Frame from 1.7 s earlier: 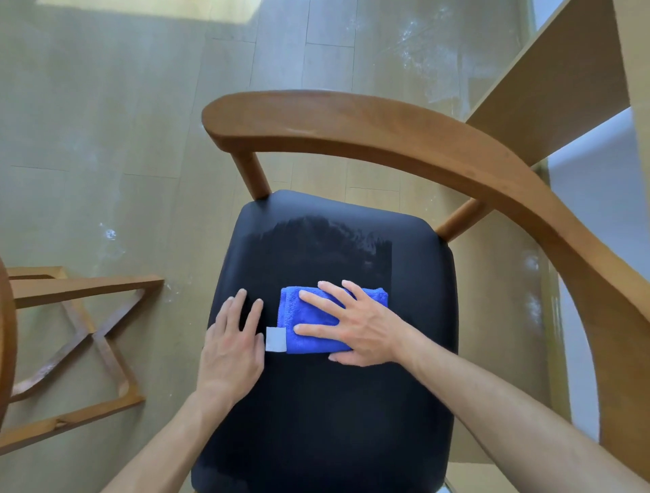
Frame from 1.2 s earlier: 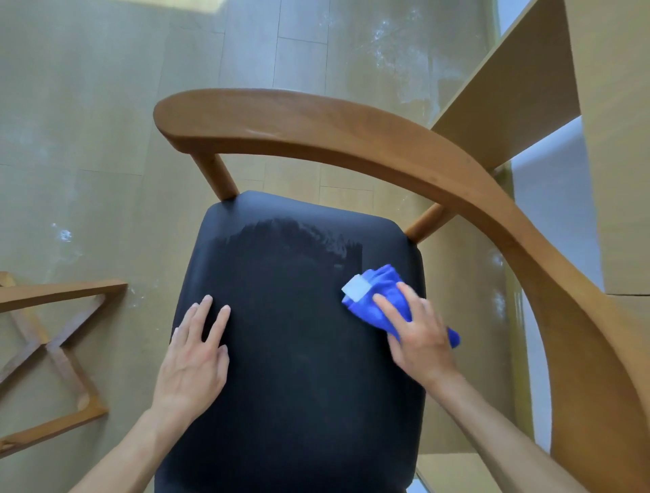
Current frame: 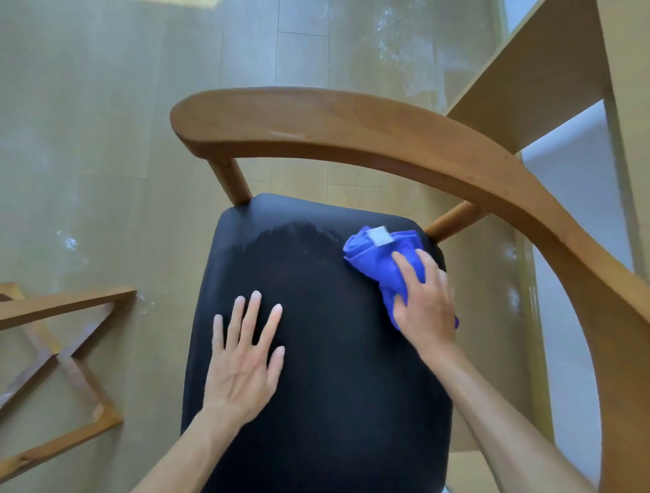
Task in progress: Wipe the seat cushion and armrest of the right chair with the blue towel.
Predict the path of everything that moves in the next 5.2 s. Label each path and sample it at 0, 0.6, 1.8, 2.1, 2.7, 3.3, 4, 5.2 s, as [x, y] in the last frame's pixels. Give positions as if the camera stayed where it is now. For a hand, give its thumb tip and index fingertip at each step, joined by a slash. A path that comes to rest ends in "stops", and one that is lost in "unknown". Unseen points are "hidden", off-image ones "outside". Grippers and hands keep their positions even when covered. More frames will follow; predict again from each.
blue towel with white tag: [394, 268] [417, 270] [425, 259] [310, 230] [337, 241] [277, 207] [439, 290] [245, 308]
left hand: [277, 348]/[271, 310] [284, 346]/[275, 306] [285, 343]/[275, 306] [283, 344]/[274, 307] [285, 346]/[277, 307] [284, 343]/[275, 304] [281, 347]/[278, 307] [181, 388]/[181, 359]
right hand: [406, 295]/[400, 256] [413, 271]/[428, 247] [419, 257]/[441, 235] [301, 240]/[318, 215] [346, 254]/[339, 224] [271, 215]/[278, 185] [442, 288]/[451, 270] [247, 328]/[237, 294]

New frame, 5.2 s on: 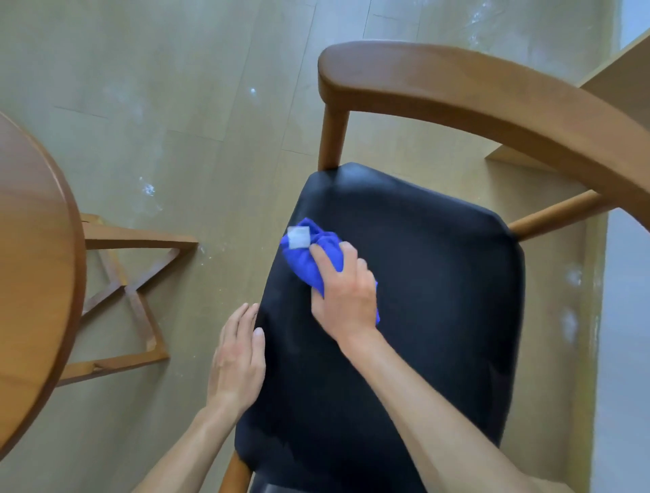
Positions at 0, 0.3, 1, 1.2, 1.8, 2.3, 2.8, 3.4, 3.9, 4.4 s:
blue towel with white tag: [325, 266] [306, 421] [415, 281] [311, 370] [297, 366] [503, 341] [348, 439] [421, 436] [421, 431] [415, 440]
left hand: [255, 328]/[256, 302] [249, 304]/[244, 277] [344, 259]/[353, 222] [335, 254]/[354, 219] [334, 243]/[354, 219] [329, 254]/[351, 220] [329, 300]/[342, 260] [312, 376]/[338, 340] [306, 378]/[336, 342] [301, 377]/[337, 346]
right hand: [323, 285]/[319, 251] [323, 426]/[293, 417] [402, 310]/[416, 276] [311, 401]/[298, 361] [303, 383]/[275, 361] [508, 375]/[511, 333] [346, 422]/[383, 418] [407, 443]/[457, 422] [396, 445]/[457, 420] [417, 438]/[457, 449]

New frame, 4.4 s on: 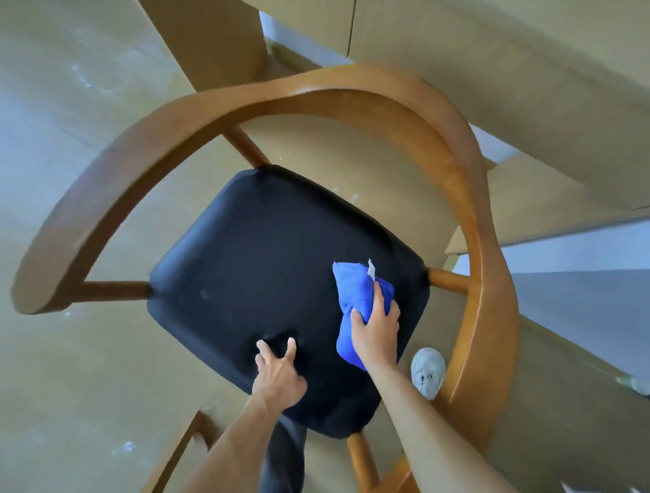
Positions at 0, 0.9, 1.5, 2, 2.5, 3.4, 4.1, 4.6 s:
blue towel with white tag: [360, 309] [359, 323] [370, 301] [277, 242] [353, 357] [292, 332] [178, 337] [351, 360]
left hand: [295, 377]/[290, 336] [348, 309]/[366, 305] [283, 258]/[293, 234] [236, 230]/[256, 211] [247, 239]/[262, 219] [243, 231]/[260, 219] [243, 231]/[260, 220] [251, 255]/[264, 241]
right hand: [357, 308]/[376, 281] [342, 339]/[371, 294] [348, 304]/[388, 290] [250, 265]/[275, 236] [335, 380]/[358, 352] [293, 365]/[302, 334] [181, 360]/[169, 339] [351, 371]/[375, 344]

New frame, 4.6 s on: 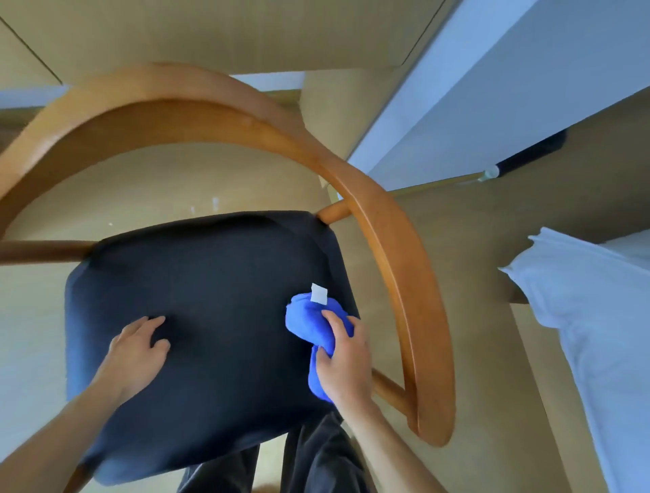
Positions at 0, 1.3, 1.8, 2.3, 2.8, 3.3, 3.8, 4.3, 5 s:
blue towel with white tag: [320, 335] [428, 292] [387, 211] [324, 151] [224, 86] outside outside outside outside
left hand: [159, 340]/[160, 315] [300, 146]/[296, 99] [235, 91]/[205, 90] [227, 81]/[213, 82] outside outside outside outside outside
right hand: [327, 343]/[326, 307] [425, 319]/[417, 280] [367, 220]/[373, 197] [333, 179]/[332, 142] [217, 97]/[233, 61] outside outside outside outside

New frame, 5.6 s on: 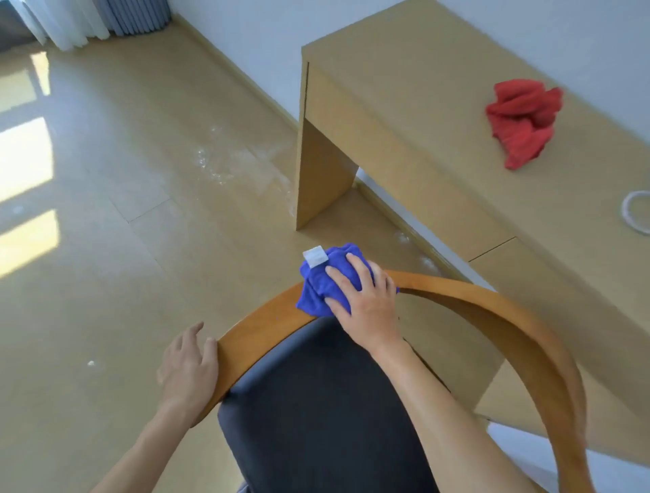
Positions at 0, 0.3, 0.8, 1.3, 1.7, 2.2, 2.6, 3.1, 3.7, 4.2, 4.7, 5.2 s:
blue towel with white tag: [340, 281] [486, 294] [573, 391] outside outside outside outside hidden hidden hidden hidden hidden
left hand: [206, 340]/[200, 325] [279, 318]/[271, 290] [434, 319]/[440, 280] [572, 428]/[596, 395] outside outside outside unknown
right hand: [333, 296]/[338, 271] [468, 302]/[485, 284] [564, 385]/[601, 377] outside outside outside outside unknown

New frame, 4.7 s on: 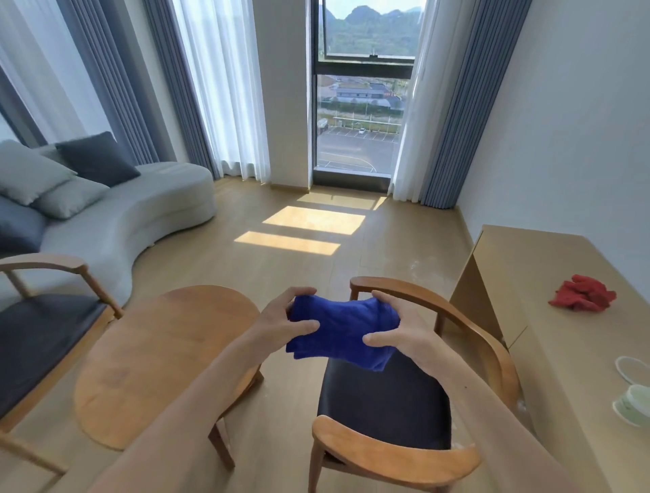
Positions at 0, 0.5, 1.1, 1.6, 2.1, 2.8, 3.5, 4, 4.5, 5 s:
blue towel with white tag: [342, 330] [354, 346] [370, 399] [354, 408] [340, 431] [392, 447] [460, 445] [494, 405] [500, 379] [496, 351]
left hand: [316, 319]/[316, 291] [328, 325]/[326, 314] [340, 377]/[345, 356] [334, 371]/[334, 360] [310, 431]/[318, 408] [357, 445]/[347, 441] [400, 438]/[384, 441] [401, 426]/[385, 432] [402, 426]/[384, 431] [412, 425]/[399, 416]
right hand: [362, 337]/[367, 296] [379, 336]/[384, 324] [394, 397]/[397, 386] [374, 414]/[380, 413] [346, 460]/[348, 424] [378, 459]/[383, 434] [448, 445]/[456, 428] [482, 400]/[490, 379] [487, 363]/[501, 347] [489, 332]/[494, 327]

